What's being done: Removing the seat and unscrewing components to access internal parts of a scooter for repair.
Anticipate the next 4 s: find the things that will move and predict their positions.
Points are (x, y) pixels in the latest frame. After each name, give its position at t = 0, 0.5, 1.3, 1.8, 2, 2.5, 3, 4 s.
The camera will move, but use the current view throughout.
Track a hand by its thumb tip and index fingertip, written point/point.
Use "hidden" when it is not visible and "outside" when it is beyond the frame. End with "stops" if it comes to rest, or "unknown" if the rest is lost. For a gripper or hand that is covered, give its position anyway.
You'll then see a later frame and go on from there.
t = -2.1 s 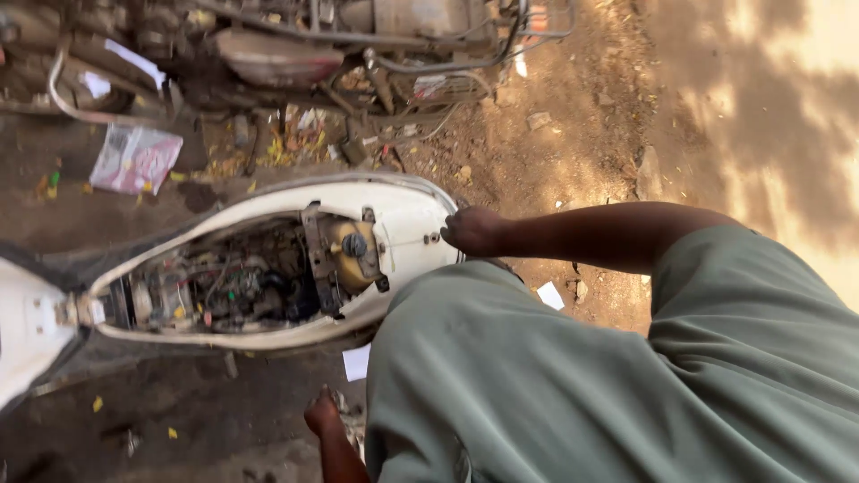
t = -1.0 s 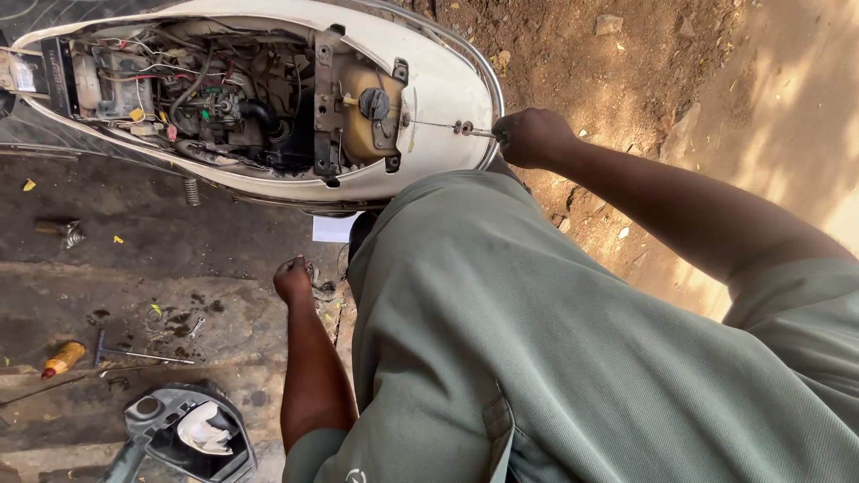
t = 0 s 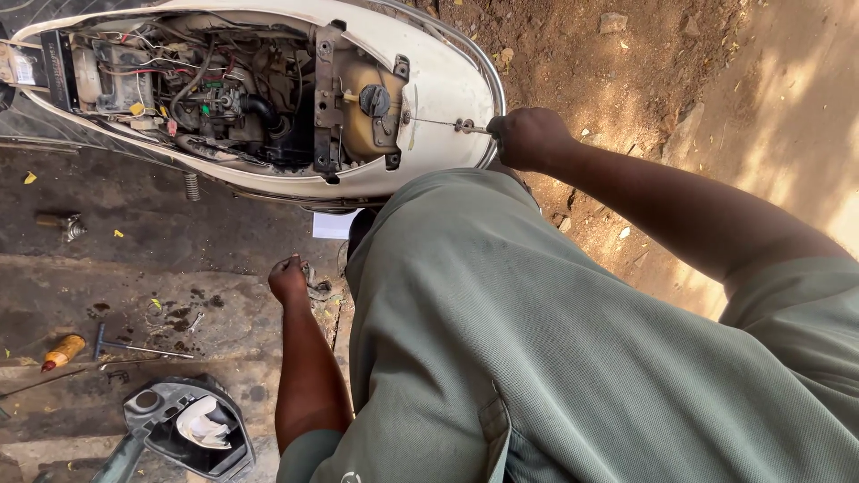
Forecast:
green-handled screwdriver: (490, 130) (486, 136) (493, 137) (488, 136) (484, 136) (455, 129) (440, 124) (439, 123)
left hand: (296, 254)/(299, 259) (301, 254)/(305, 258) (301, 255)/(304, 259) (304, 251)/(307, 255) (311, 256)/(313, 260) (301, 254)/(305, 258) (302, 272)/(307, 278) (297, 268)/(302, 272)
right hand: (505, 141)/(499, 140) (492, 162)/(502, 151) (508, 157)/(492, 147) (492, 143)/(497, 150) (494, 144)/(499, 145) (475, 134)/(465, 129) (441, 125)/(441, 123) (441, 123)/(441, 123)

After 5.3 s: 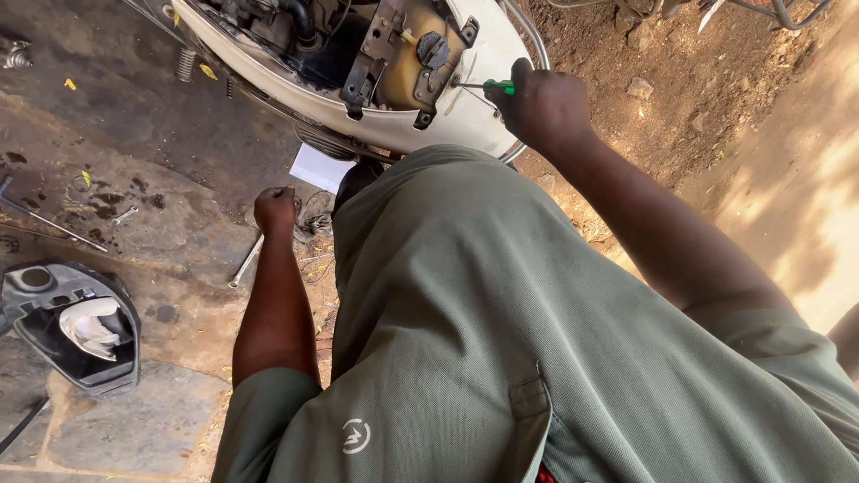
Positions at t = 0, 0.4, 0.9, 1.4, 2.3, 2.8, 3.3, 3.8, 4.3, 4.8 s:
green-handled screwdriver: (493, 87) (488, 89) (488, 94) (485, 99) (483, 90) (481, 84) (486, 80) (489, 82) (502, 63) (492, 73)
left hand: (290, 186)/(291, 194) (290, 187)/(291, 194) (293, 180)/(293, 188) (424, 128)/(425, 98) (435, 124)/(439, 102) (434, 124)/(438, 102) (430, 104)/(428, 89) (451, 82)/(451, 74) stops
right hand: (494, 92)/(521, 85) (487, 98)/(505, 91) (486, 102)/(509, 91) (486, 107)/(496, 102) (491, 101)/(488, 89) (492, 99)/(488, 89) (498, 86)/(505, 71) (489, 90)/(507, 51) (507, 72)/(517, 64) (496, 82)/(506, 73)

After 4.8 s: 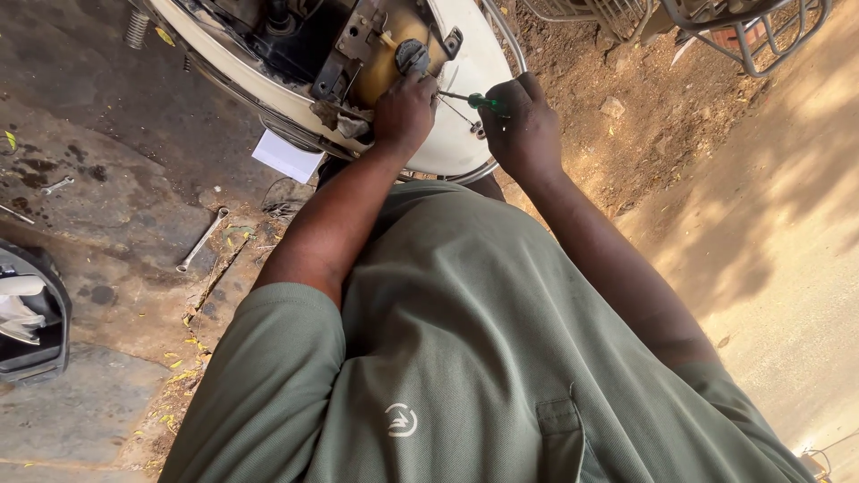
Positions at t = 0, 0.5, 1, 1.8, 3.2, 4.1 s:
green-handled screwdriver: (478, 101) (480, 100) (473, 99) (464, 95) (467, 100) (460, 106)
right hand: (481, 110)/(492, 102) (483, 106)/(496, 100) (468, 98)/(492, 94) (470, 105)/(480, 92) (468, 105)/(479, 77) (465, 114)/(475, 113)

